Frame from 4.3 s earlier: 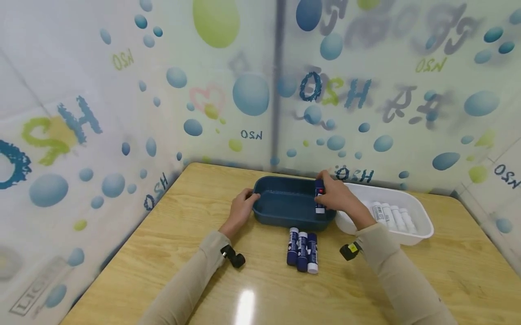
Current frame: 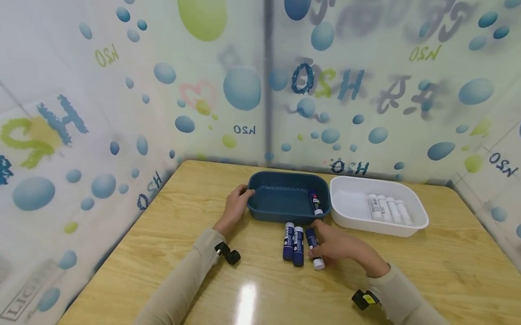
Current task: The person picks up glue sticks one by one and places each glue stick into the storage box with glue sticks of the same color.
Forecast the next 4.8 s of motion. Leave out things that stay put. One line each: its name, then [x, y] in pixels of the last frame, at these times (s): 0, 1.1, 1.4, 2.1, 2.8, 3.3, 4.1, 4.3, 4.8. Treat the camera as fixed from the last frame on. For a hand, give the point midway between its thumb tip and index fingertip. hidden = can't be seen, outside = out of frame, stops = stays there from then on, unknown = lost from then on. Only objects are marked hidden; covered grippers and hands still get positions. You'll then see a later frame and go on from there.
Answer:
blue glue stick: [315, 248] [318, 241] [317, 240] [315, 234] [312, 234] [311, 236] [305, 244] [306, 244] [301, 226]
right hand: [304, 241] [306, 235] [305, 232] [303, 227] [301, 227] [300, 229] [292, 237] [293, 236] [290, 218]

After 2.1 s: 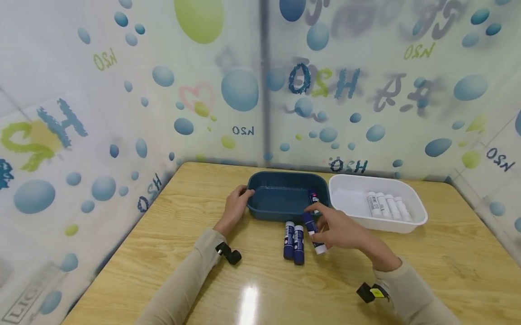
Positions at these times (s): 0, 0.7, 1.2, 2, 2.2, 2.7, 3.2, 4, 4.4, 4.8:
blue glue stick: [314, 232] [312, 232] [311, 234] [304, 242] [305, 242] [300, 224] [284, 201] [276, 181] [282, 179] [300, 186]
right hand: [303, 225] [300, 225] [299, 227] [292, 236] [293, 234] [289, 217] [273, 192] [271, 173] [276, 170] [293, 178]

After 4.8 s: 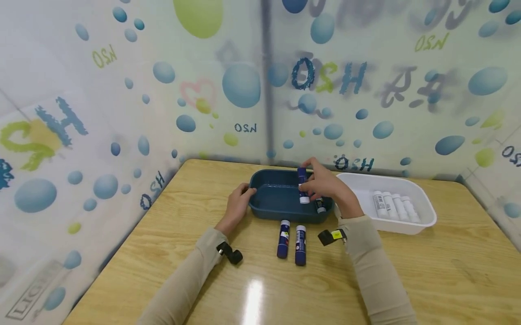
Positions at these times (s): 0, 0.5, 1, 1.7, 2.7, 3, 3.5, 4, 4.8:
blue glue stick: [303, 185] [307, 194] [310, 201] stops
right hand: [296, 177] [301, 185] [304, 185] [305, 192] [300, 191] [291, 191] [285, 193] [296, 206] [293, 229]

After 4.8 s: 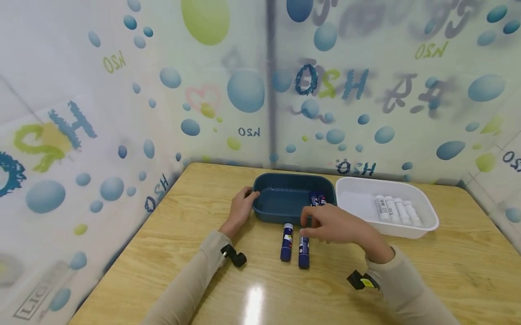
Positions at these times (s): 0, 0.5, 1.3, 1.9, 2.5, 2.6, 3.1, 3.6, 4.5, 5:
blue glue stick: [304, 249] [304, 249] [304, 251] [303, 251] [301, 250] [302, 250] [299, 249] [297, 247] [304, 230] [317, 214]
right hand: [297, 231] [292, 246] [291, 256] [291, 256] [289, 254] [290, 255] [285, 253] [285, 250] [291, 226] [305, 208]

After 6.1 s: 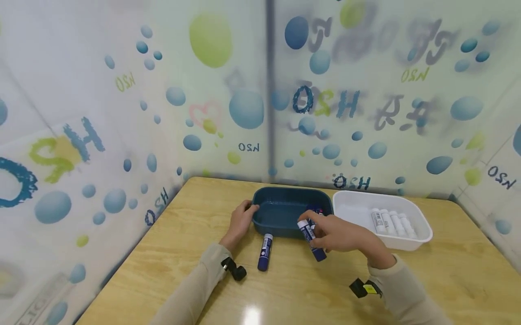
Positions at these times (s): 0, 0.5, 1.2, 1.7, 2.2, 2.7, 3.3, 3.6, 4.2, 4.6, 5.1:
blue glue stick: [312, 240] [311, 240] [321, 221] [324, 210] [313, 209] [310, 210] [304, 212] [304, 212] stops
right hand: [299, 232] [300, 232] [311, 211] [316, 201] [306, 200] [301, 202] [295, 208] [296, 208] [296, 212] [281, 212] [260, 236]

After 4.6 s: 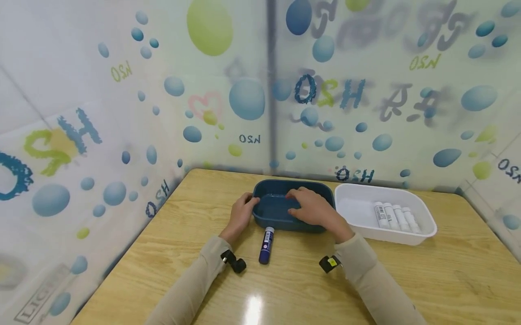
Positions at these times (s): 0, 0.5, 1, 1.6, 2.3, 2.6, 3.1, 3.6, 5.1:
blue glue stick: [266, 245] [266, 245] [266, 245] [265, 247] [265, 245] [266, 246] [270, 247] [270, 246] [283, 216]
right hand: [282, 206] [260, 231] [251, 243] [251, 250] [253, 251] [255, 251] [259, 251] [257, 244] [272, 211]

